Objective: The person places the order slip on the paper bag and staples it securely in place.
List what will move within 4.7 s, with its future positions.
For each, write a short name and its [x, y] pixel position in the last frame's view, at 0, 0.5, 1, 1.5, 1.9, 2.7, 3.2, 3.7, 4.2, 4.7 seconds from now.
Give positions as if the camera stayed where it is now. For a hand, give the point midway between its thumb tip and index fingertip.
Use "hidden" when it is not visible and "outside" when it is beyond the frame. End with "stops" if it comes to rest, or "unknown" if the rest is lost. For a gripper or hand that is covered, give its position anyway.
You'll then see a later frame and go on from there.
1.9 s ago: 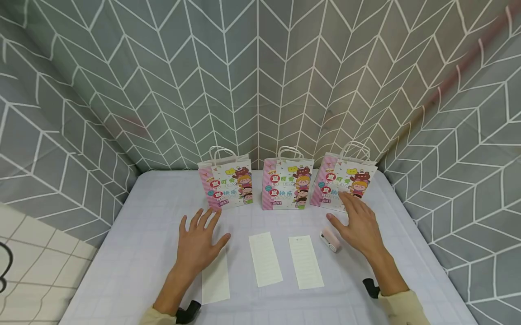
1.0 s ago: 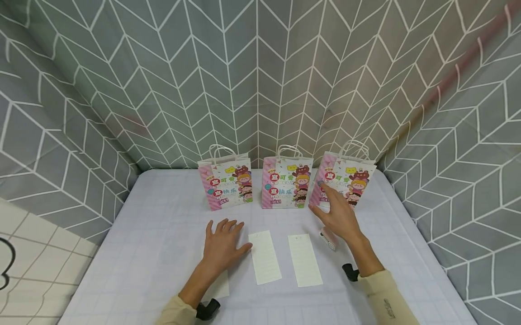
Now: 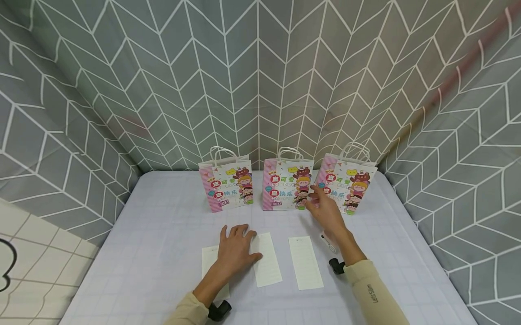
pink cartoon paper bag: [287, 185] [287, 185] [286, 187] [286, 190] [285, 191] [281, 198] [279, 202] [276, 207] [274, 210] [274, 210]
white order slip: [265, 259] [265, 261] [265, 262] [266, 260] [267, 257] [268, 242] [270, 225] [273, 212] [273, 207] [272, 206]
left hand: [256, 247] [257, 248] [259, 249] [259, 241] [261, 239] [260, 226] [261, 212] [261, 205] [261, 195] [261, 190]
right hand: [306, 195] [304, 197] [302, 201] [302, 203] [301, 205] [298, 212] [297, 216] [294, 218] [292, 221] [291, 221]

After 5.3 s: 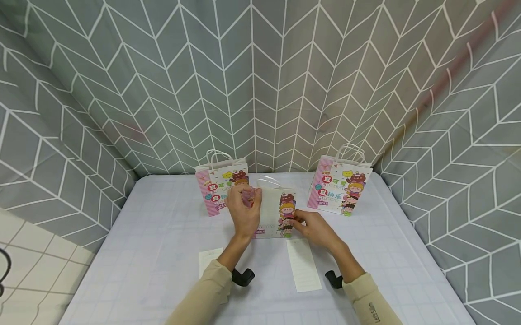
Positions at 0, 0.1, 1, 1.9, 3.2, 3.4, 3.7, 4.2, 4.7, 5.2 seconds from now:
right hand: [288, 223] [288, 223] [289, 206] [283, 193] [304, 195] [309, 200] [321, 219] [331, 240] [330, 245] [329, 247]

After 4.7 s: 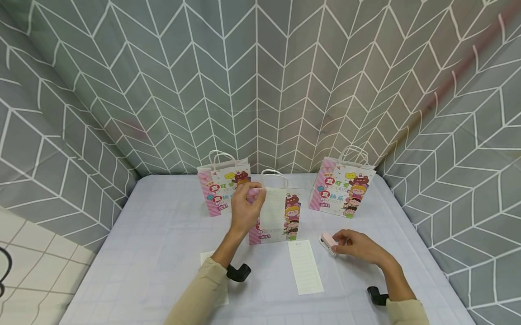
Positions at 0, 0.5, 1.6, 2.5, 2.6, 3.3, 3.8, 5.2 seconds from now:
small pink stapler: [330, 244] [329, 244] [324, 234] [321, 196] [320, 195] [314, 181] [298, 174] [278, 186]
right hand: [332, 247] [331, 249] [324, 238] [320, 198] [320, 196] [317, 183] [299, 173] [276, 183]

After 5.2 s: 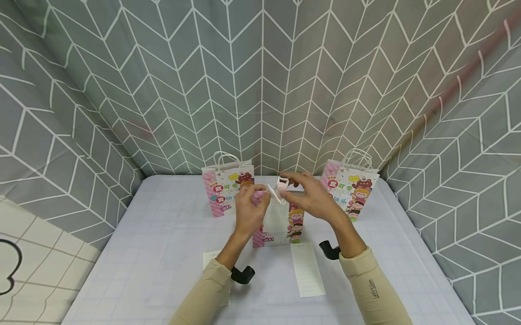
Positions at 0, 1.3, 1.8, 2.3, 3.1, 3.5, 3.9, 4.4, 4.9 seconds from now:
right hand: [279, 185] [278, 186] [277, 187] [278, 187] [278, 190] [279, 195] stops

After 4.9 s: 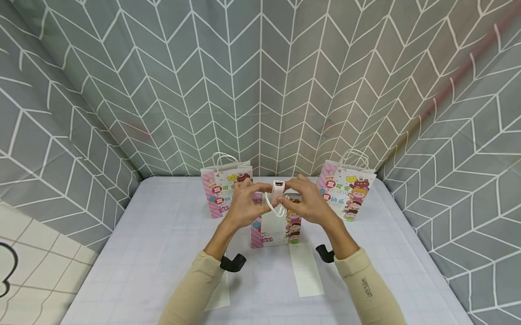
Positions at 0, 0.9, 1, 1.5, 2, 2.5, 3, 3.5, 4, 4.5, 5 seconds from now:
pink cartoon paper bag: [276, 219] [276, 220] [276, 220] [276, 219] [275, 218] [275, 218] [275, 218] [274, 218] [274, 218] [275, 212] [276, 207]
white order slip: [274, 215] [274, 216] [274, 216] [275, 215] [274, 213] [273, 211] [273, 211] [272, 210] [272, 210] [273, 206] [274, 200]
small pink stapler: [278, 190] [279, 190] [279, 190] [280, 190] [281, 189] [289, 181] [306, 179] [317, 186] [320, 193] [321, 203] [322, 221]
left hand: [274, 198] [275, 199] [274, 199] [274, 198] [270, 194] [261, 201] [254, 214] [252, 219] [252, 219] [252, 213] [254, 209]
right hand: [277, 197] [277, 197] [277, 197] [277, 196] [279, 197] [289, 190] [306, 183] [320, 186] [323, 193] [323, 202] [322, 222]

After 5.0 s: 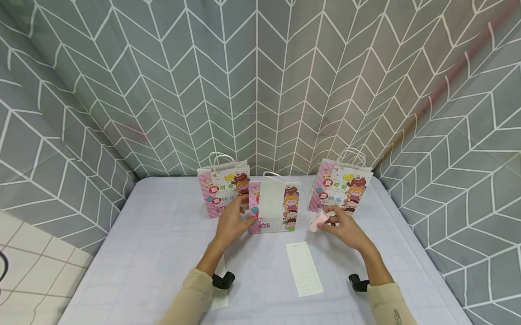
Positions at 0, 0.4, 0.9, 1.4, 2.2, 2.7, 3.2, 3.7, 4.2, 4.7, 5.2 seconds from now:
small pink stapler: [320, 220] [330, 234] [341, 240] stops
left hand: [251, 209] [251, 207] [250, 204] [249, 203] [249, 204] [245, 200] [246, 202] [273, 228] [284, 242] [293, 256] [296, 260]
right hand: [320, 221] [331, 234] [345, 239] [346, 240] [346, 239] [350, 231] [355, 220] [355, 215] [357, 210] stops

